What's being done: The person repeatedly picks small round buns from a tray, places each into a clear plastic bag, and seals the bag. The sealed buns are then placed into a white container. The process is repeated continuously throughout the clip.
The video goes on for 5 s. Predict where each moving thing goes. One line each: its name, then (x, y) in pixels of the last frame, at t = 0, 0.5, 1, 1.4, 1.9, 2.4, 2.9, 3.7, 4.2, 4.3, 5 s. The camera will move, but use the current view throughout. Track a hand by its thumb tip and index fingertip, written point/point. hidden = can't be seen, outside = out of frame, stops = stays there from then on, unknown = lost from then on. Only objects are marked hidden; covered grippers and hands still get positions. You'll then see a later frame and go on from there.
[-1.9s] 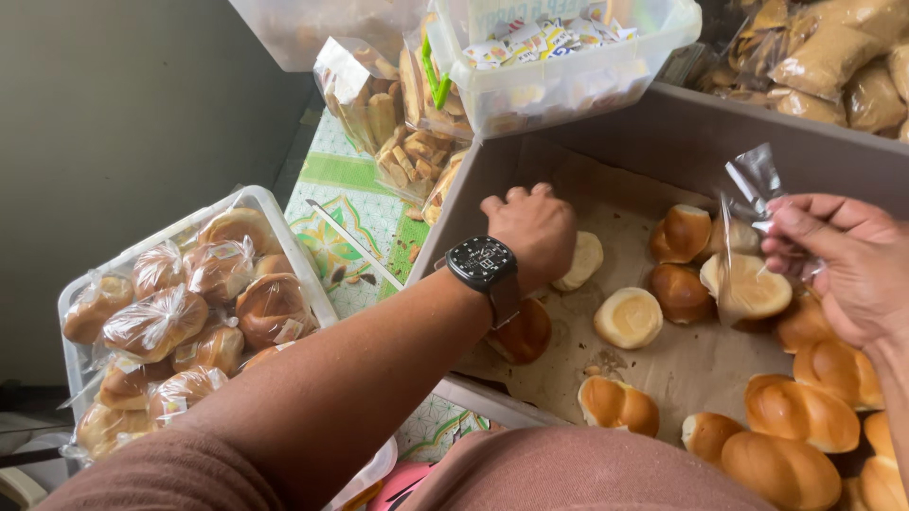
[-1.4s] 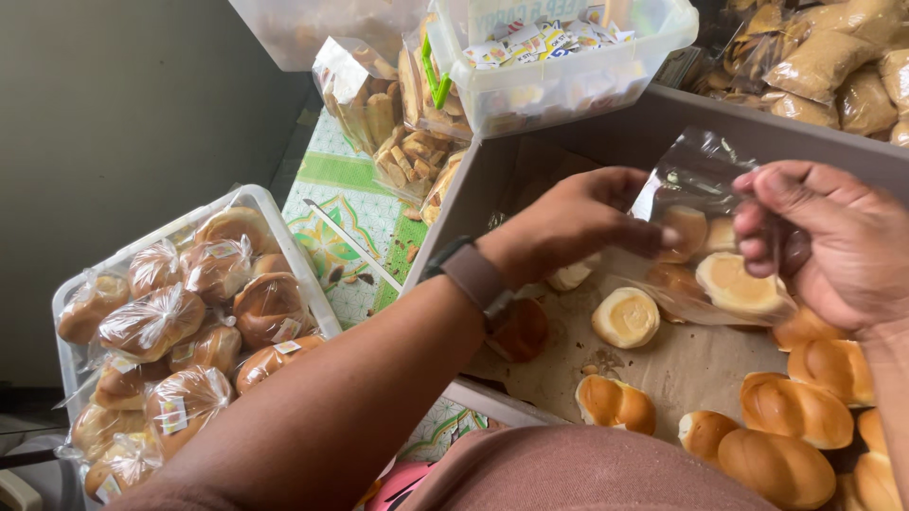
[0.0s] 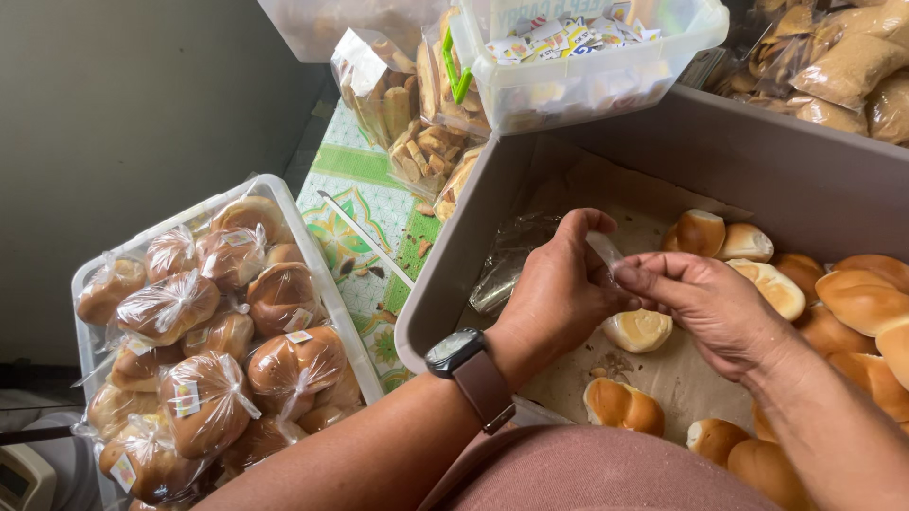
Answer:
clear plastic bag: (608, 267) (574, 300) (558, 309) (582, 335) (575, 298) (567, 259) (552, 299) (572, 320) (580, 328) (582, 325) (609, 265)
small round bun: (638, 326) (635, 324) (640, 292) (628, 245) (603, 296) (576, 280) (548, 312) hidden hidden hidden (605, 280)
left hand: (629, 305)/(600, 240) (538, 302)/(563, 275) (533, 300)/(548, 268) (568, 319)/(573, 287) (578, 304)/(588, 242) (627, 341)/(665, 282) (661, 343)/(699, 323) (530, 324)/(563, 271) (532, 326)/(566, 276) (533, 322)/(564, 270) (619, 243)/(640, 184)
right hand: (634, 272)/(619, 276) (645, 312)/(663, 302) (642, 281)/(639, 289) (669, 247)/(654, 217) (596, 329)/(619, 278) (619, 295)/(623, 274) (616, 304)/(602, 288) (593, 51)/(605, 39) unknown

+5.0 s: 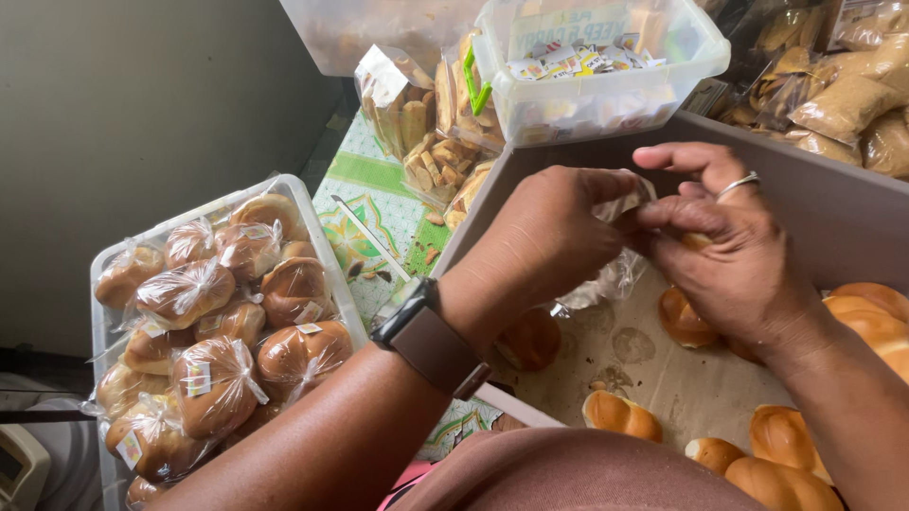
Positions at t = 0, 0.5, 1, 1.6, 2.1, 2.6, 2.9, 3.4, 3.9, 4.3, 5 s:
clear plastic bag: (608, 255) (597, 278) (588, 297) (661, 88) (743, 280) (662, 282) (673, 285) (690, 249) (649, 332) (623, 386) (609, 337)
small round bun: (604, 263) hidden hidden (658, 82) (746, 272) (661, 291) (667, 314) (649, 344) (632, 372) (620, 392) (612, 333)
left hand: (618, 233)/(641, 183) (650, 267)/(650, 237) (582, 288)/(581, 286) (634, 175)/(612, 179) (658, 118)/(694, 137) (672, 211)/(668, 172) (690, 241)/(706, 193) (682, 234)/(703, 166) (655, 290)/(671, 257) (665, 365)/(645, 333) (606, 304)/(587, 304)
right hand: (637, 239)/(627, 223) (608, 306)/(594, 295) (640, 288)/(639, 289) (781, 172)/(755, 178) (871, 146)/(838, 174) (734, 219)/(730, 197) (724, 246)/(706, 238) (736, 228)/(718, 216) (684, 296)/(658, 287) (700, 347)/(673, 361) (686, 322)/(681, 317)

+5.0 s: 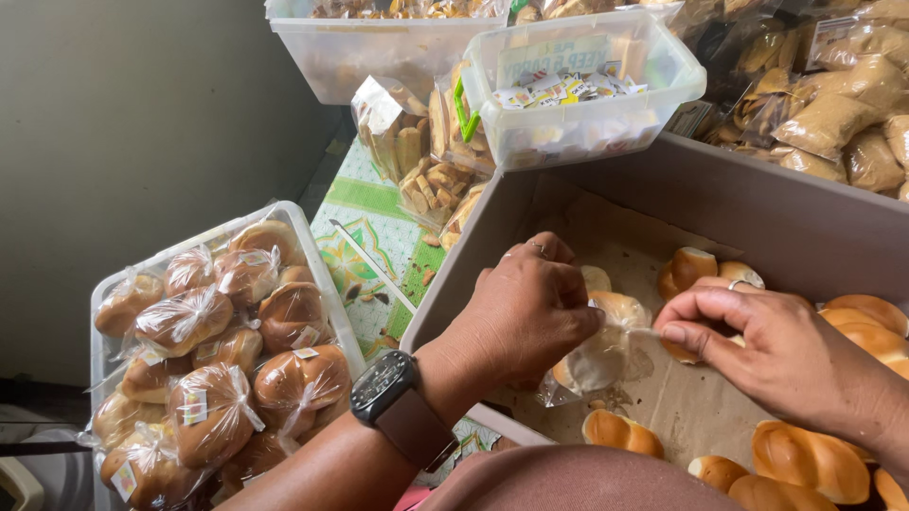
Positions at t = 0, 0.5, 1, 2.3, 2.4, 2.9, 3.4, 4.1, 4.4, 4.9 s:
clear plastic bag: (596, 348) (610, 327) (635, 291) (628, 264) (627, 261) (610, 266) (101, 251) (145, 386) stops
small round bun: (599, 343) (607, 327) (632, 303) hidden hidden (607, 266) (101, 254) (145, 386) stops
left hand: (590, 315)/(572, 316) (599, 266)/(615, 264) (638, 229)/(607, 199) (630, 278)/(617, 259) (631, 273)/(617, 257) (606, 301)/(592, 227) (137, 281)/(86, 258) (179, 283)/(164, 279) (454, 196)/(446, 183) (531, 323)/(535, 317)
right hand: (672, 330)/(668, 326) (695, 288)/(669, 272) (703, 259)/(685, 248) (670, 252)/(647, 269) (666, 247)/(642, 261) (696, 237)/(679, 227) (690, 248)/(661, 249) (663, 272)/(652, 273) (661, 282)/(650, 282) (644, 321)/(629, 322)

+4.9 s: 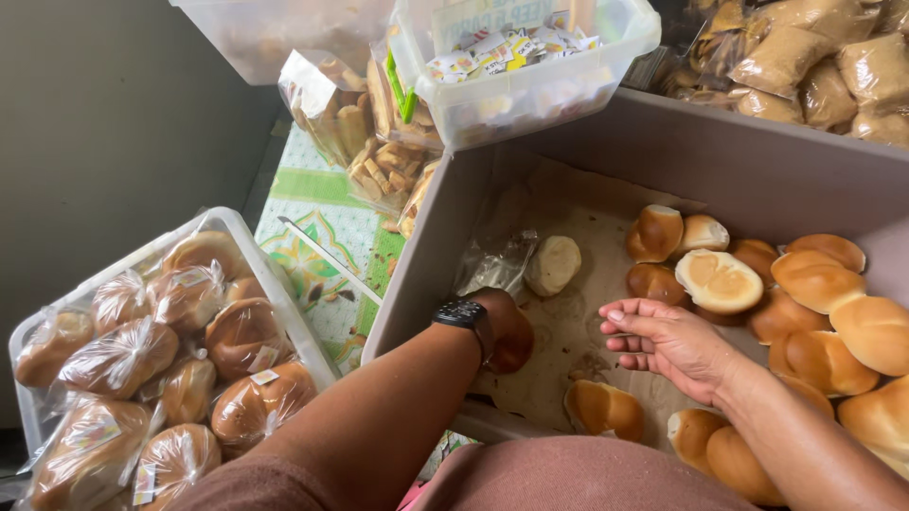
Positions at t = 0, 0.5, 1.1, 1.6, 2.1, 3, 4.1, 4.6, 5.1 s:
clear plastic bag: (494, 267) (496, 265) (609, 234) (571, 259) (603, 195) (551, 252) (533, 311) (514, 303) (507, 272)
left hand: (507, 324)/(511, 316) (514, 309)/(516, 297) (544, 211)/(550, 182) (501, 228)/(536, 226) (555, 247)/(498, 207) (521, 246)/(514, 252) (510, 323)/(530, 290) (481, 298)/(500, 268) (469, 267)/(485, 227)
right hand: (622, 314)/(607, 315) (617, 306)/(604, 309) (685, 231)/(594, 248) (670, 192)/(644, 178) (701, 185)/(701, 176) (745, 236)/(708, 244) (592, 349)/(587, 337) (591, 452)/(577, 388) (598, 383)/(583, 349)

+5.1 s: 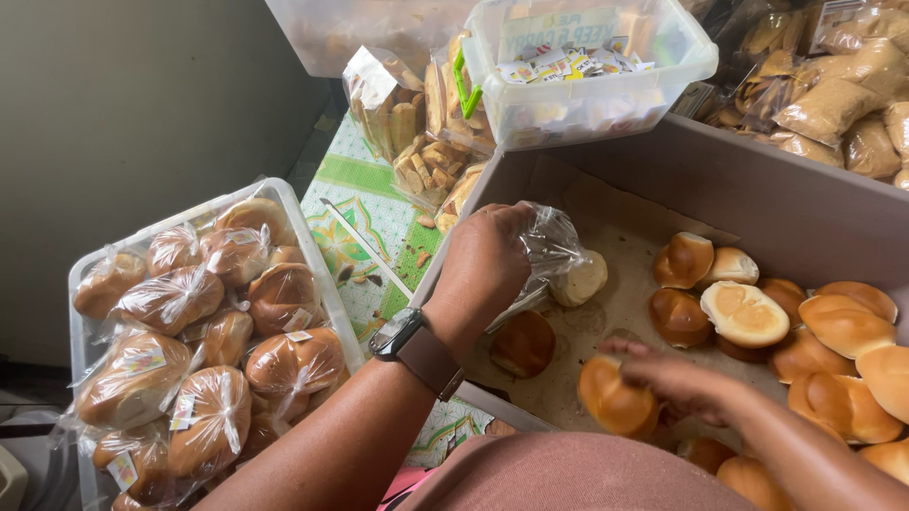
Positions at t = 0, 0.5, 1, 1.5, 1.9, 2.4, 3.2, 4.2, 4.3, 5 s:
clear plastic bag: (551, 248) (587, 274) (584, 253) (581, 232) (597, 249) (579, 257) (548, 270) (568, 223) (562, 230) (573, 213)
golden oval bun: (618, 395) (639, 191) (617, 251) (594, 236) (607, 248) (568, 261) (502, 284) (548, 240) (548, 252) (565, 240)
left hand: (513, 242)/(533, 207) (569, 259)/(577, 223) (585, 271)/(591, 199) (655, 307)/(689, 223) (698, 362)/(751, 312) (621, 293)/(660, 247) (511, 286)/(539, 228) (572, 187)/(576, 148) (594, 193)/(594, 152) (556, 184)/(591, 148)
right hand: (615, 382)/(601, 350) (668, 207)/(700, 157) (601, 286)/(623, 239) (643, 241)/(643, 210) (647, 251)/(640, 228) (593, 275)/(589, 268) (628, 76)/(613, 67) (616, 188)/(620, 175) (595, 217)/(593, 199) (616, 218)/(618, 213)

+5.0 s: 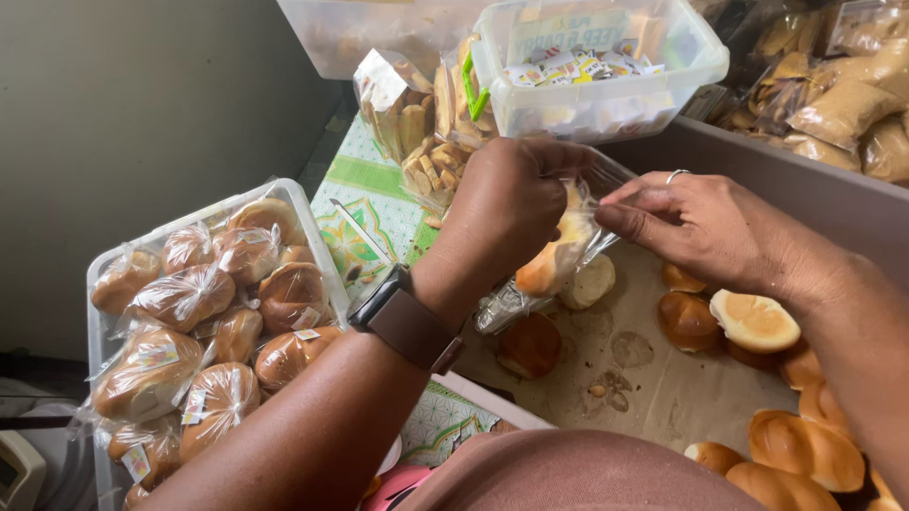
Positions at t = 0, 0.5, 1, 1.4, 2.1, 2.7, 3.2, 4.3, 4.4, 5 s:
clear plastic bag: (571, 220) (579, 272) (780, 162) (657, 246) (617, 262) (670, 202) (636, 229) (641, 280) (631, 279) (617, 283)
golden oval bun: (557, 248) (575, 291) (795, 147) (653, 255) (613, 276) hidden hidden (641, 282) (631, 282) (617, 293)
left hand: (553, 192)/(588, 157) (571, 218)/(552, 231) (579, 171)/(544, 182) (562, 119)/(585, 128) (631, 214)/(628, 160) (657, 188)/(672, 106) (641, 219)/(649, 191) (611, 231)/(600, 240) (611, 217)/(611, 234) (621, 219)/(602, 208)
right hand: (614, 225)/(617, 220) (638, 227)/(636, 239) (828, 156)/(682, 122) (798, 140)/(771, 164) (685, 204)/(670, 191) (722, 176)/(705, 168) (676, 235)/(655, 225) (711, 263)/(692, 280) (720, 242)/(696, 263) (669, 247)/(650, 235)

